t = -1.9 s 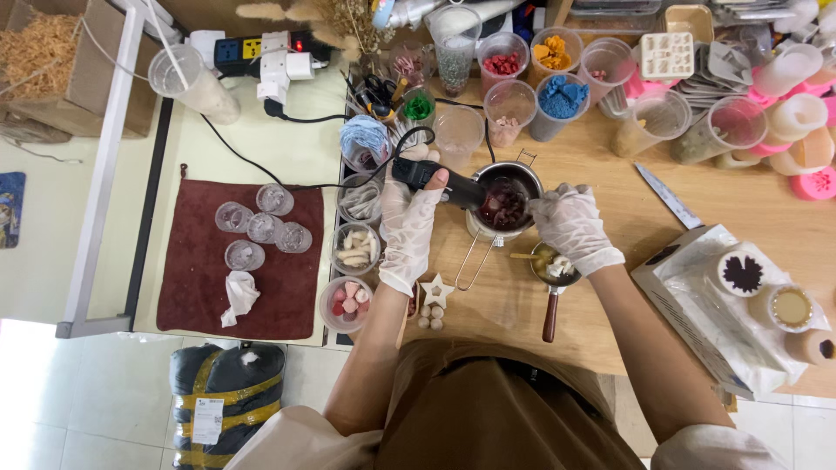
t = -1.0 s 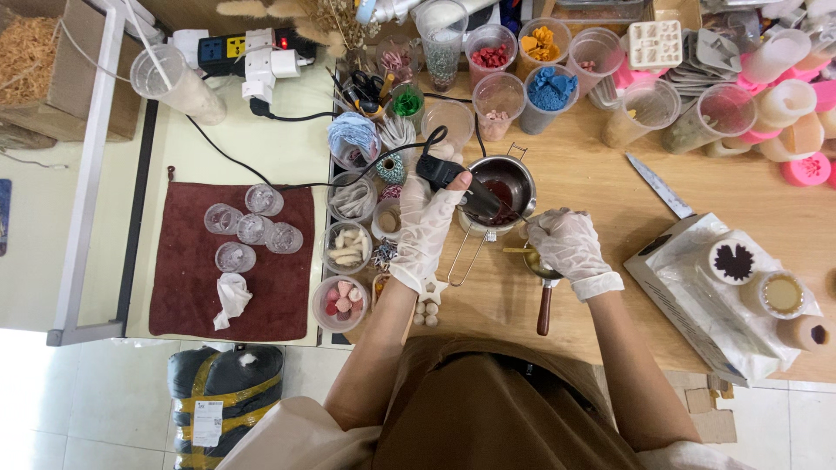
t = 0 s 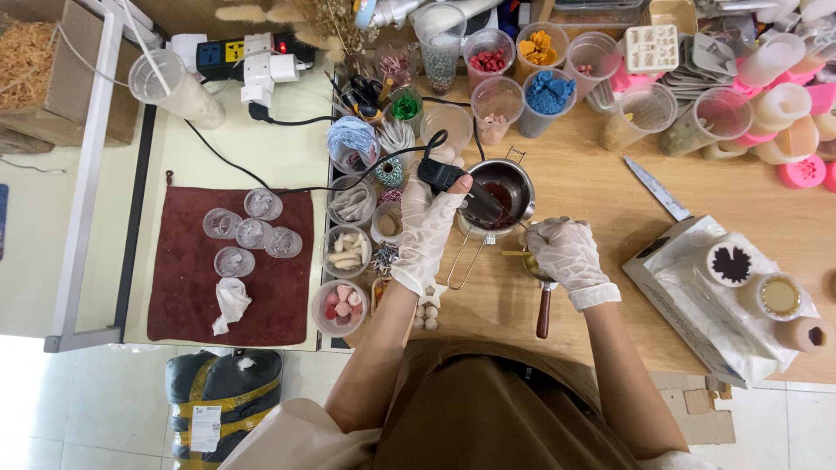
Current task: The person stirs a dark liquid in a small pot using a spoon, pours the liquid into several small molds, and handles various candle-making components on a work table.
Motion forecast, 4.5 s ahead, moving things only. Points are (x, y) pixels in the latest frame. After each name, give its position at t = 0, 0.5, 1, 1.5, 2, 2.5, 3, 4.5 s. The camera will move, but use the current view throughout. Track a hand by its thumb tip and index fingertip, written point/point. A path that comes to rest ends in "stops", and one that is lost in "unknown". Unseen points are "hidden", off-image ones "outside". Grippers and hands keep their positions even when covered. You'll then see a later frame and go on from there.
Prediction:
metal spoon: (517, 221) (518, 221) (519, 222) (520, 224) (519, 223) (520, 223) (527, 199) (530, 212)
left hand: (467, 182)/(451, 158) (467, 182)/(449, 157) (468, 182)/(453, 158) (467, 180)/(449, 155) (468, 181)/(453, 155) (464, 181)/(447, 156) (451, 175)/(433, 152) (475, 180)/(458, 157)
right hand: (531, 236)/(526, 242) (533, 234)/(528, 244) (537, 238)/(530, 246) (535, 245)/(536, 249) (536, 244)/(532, 249) (534, 245)/(534, 246) (540, 223)/(539, 215) (546, 222)/(546, 233)

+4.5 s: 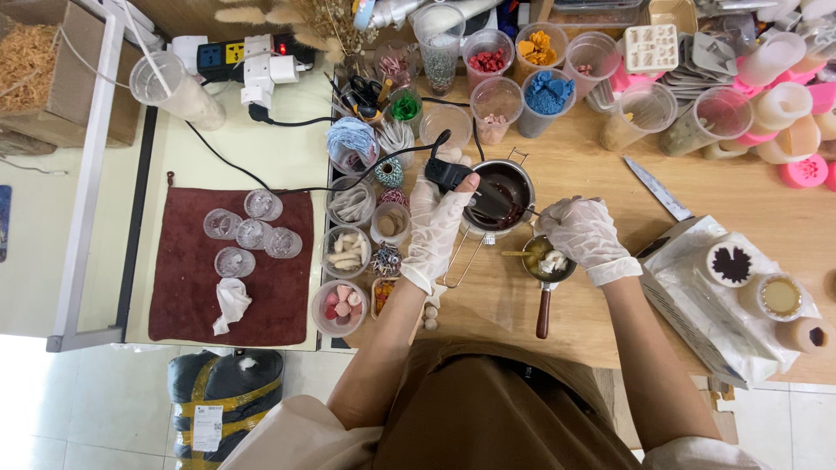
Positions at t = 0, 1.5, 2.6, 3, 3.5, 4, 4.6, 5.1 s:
black heat gun: (464, 188) (465, 187) (465, 187) (465, 188) (447, 184) (433, 187) (423, 197) (422, 199)
left hand: (475, 179)/(458, 155) (471, 180)/(456, 154) (475, 181)/(459, 160) (477, 179)/(461, 159) (451, 176)/(431, 154) (435, 180)/(416, 161) (423, 189)/(404, 169) (422, 192)/(402, 171)
right hand: (547, 220)/(547, 231) (550, 221)/(546, 230) (550, 225)/(544, 231) (545, 226)/(543, 229) (543, 208)/(543, 205) (537, 216)/(537, 214) (535, 236)/(531, 237) (524, 225)/(520, 220)

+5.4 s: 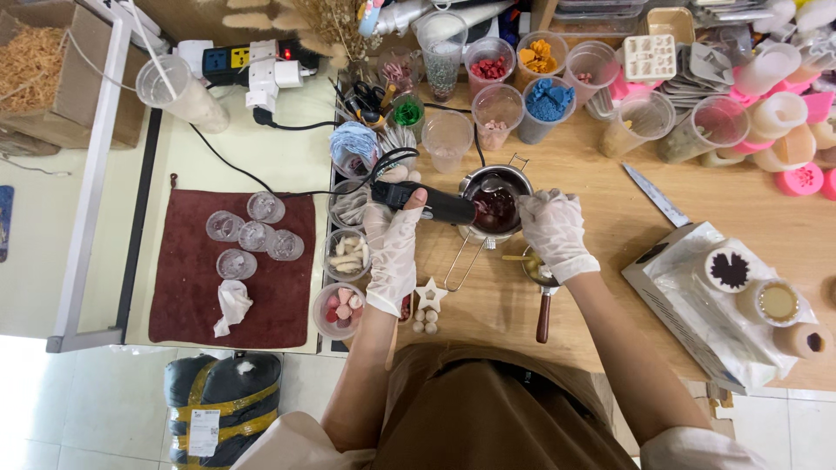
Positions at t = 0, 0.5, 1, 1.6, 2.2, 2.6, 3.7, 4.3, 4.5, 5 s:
black heat gun: (423, 201) (427, 201) (425, 200) (442, 202) (448, 202) (449, 202) (446, 202) (434, 202) stops
metal spoon: (509, 208) (511, 221) (507, 226) (516, 231) (514, 234) (516, 237) (513, 237) (520, 216) (516, 217) (516, 222)
left hand: (422, 195)/(402, 174) (426, 195)/(406, 173) (425, 194)/(406, 173) (444, 196)/(424, 173) (450, 198)/(431, 174) (451, 197)/(432, 174) (449, 197)/(430, 173) (438, 195)/(417, 173) stops
right hand: (520, 206)/(521, 203) (522, 222)/(514, 232) (517, 229)/(505, 238) (530, 238)/(517, 250) (528, 245)/(516, 256) (528, 248)/(517, 261) (522, 255)/(511, 272) (525, 215)/(531, 224) (529, 216)/(523, 221) (530, 226)/(519, 239)

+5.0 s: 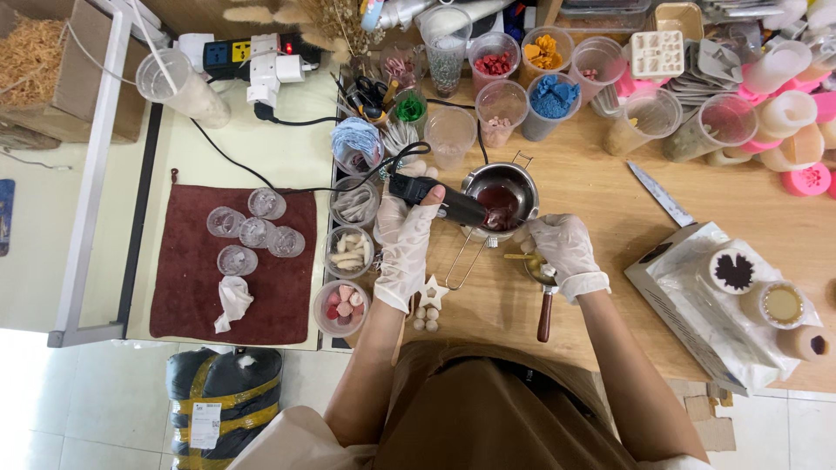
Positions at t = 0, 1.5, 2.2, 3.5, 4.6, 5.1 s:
black heat gun: (439, 198) (440, 198) (458, 192) (447, 188) (440, 185) (440, 187)
metal spoon: (519, 221) (528, 207) (527, 219) (517, 225) stops
left hand: (440, 192)/(419, 168) (442, 191)/(423, 167) (465, 187)/(449, 164) (452, 182)/(432, 159) (445, 181)/(425, 158) (444, 180)/(424, 157)
right hand: (533, 224)/(522, 237) (537, 209)/(538, 216) (546, 224)/(538, 241) (522, 224)/(512, 239) (533, 208)/(525, 224) (531, 217)/(523, 232)

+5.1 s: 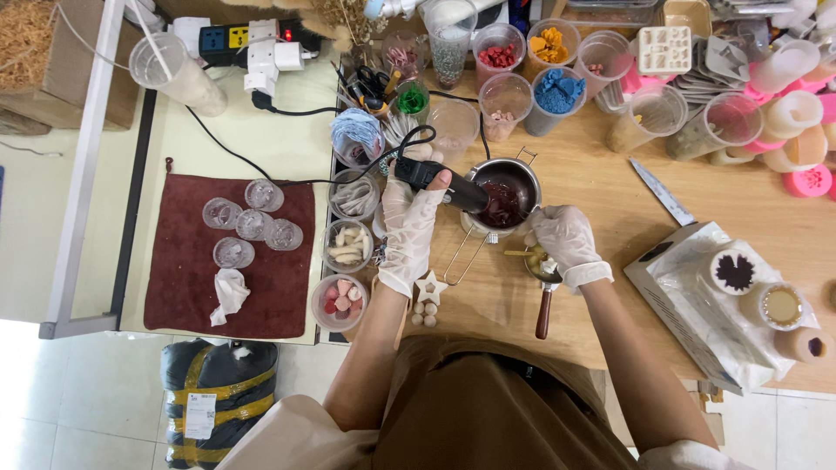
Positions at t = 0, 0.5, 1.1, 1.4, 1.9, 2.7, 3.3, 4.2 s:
metal spoon: (521, 217) (519, 220) (514, 218) (523, 218) (523, 193) (524, 219) (528, 206) (517, 200)

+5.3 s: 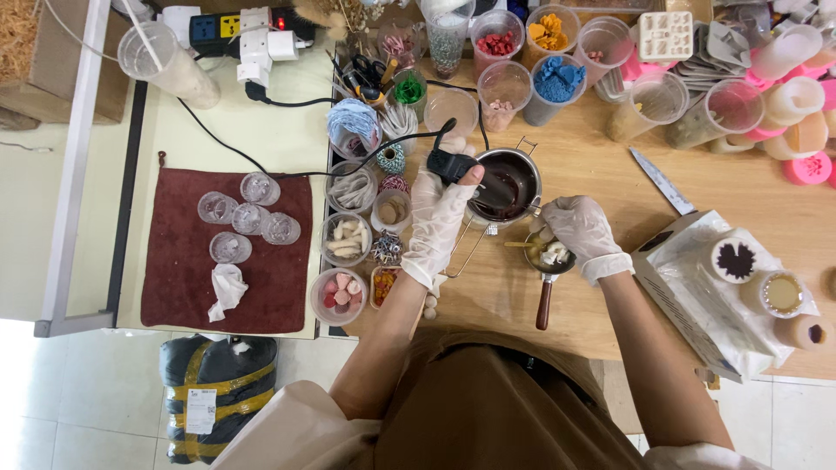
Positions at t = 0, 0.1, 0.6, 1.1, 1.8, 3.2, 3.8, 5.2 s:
black heat gun: (464, 179) (465, 178) (464, 178) (461, 178) (446, 175) (476, 173) (477, 172) (467, 173)
metal spoon: (530, 206) (531, 206) (532, 209) (536, 196) (524, 191) (533, 174) (534, 175) (529, 202)
left hand: (480, 172)/(462, 144) (481, 172)/(463, 145) (477, 174)/(457, 142) (471, 174)/(452, 149) (451, 171)/(430, 146) (491, 166)/(476, 150) (493, 167)/(479, 154) (480, 168)/(463, 140)
right hand: (545, 209)/(538, 224) (545, 210)/(537, 222) (546, 212)/(539, 222) (547, 200)/(543, 219) (542, 184)/(538, 189) (552, 192)/(547, 189) (549, 170)/(556, 175) (547, 199)/(544, 204)

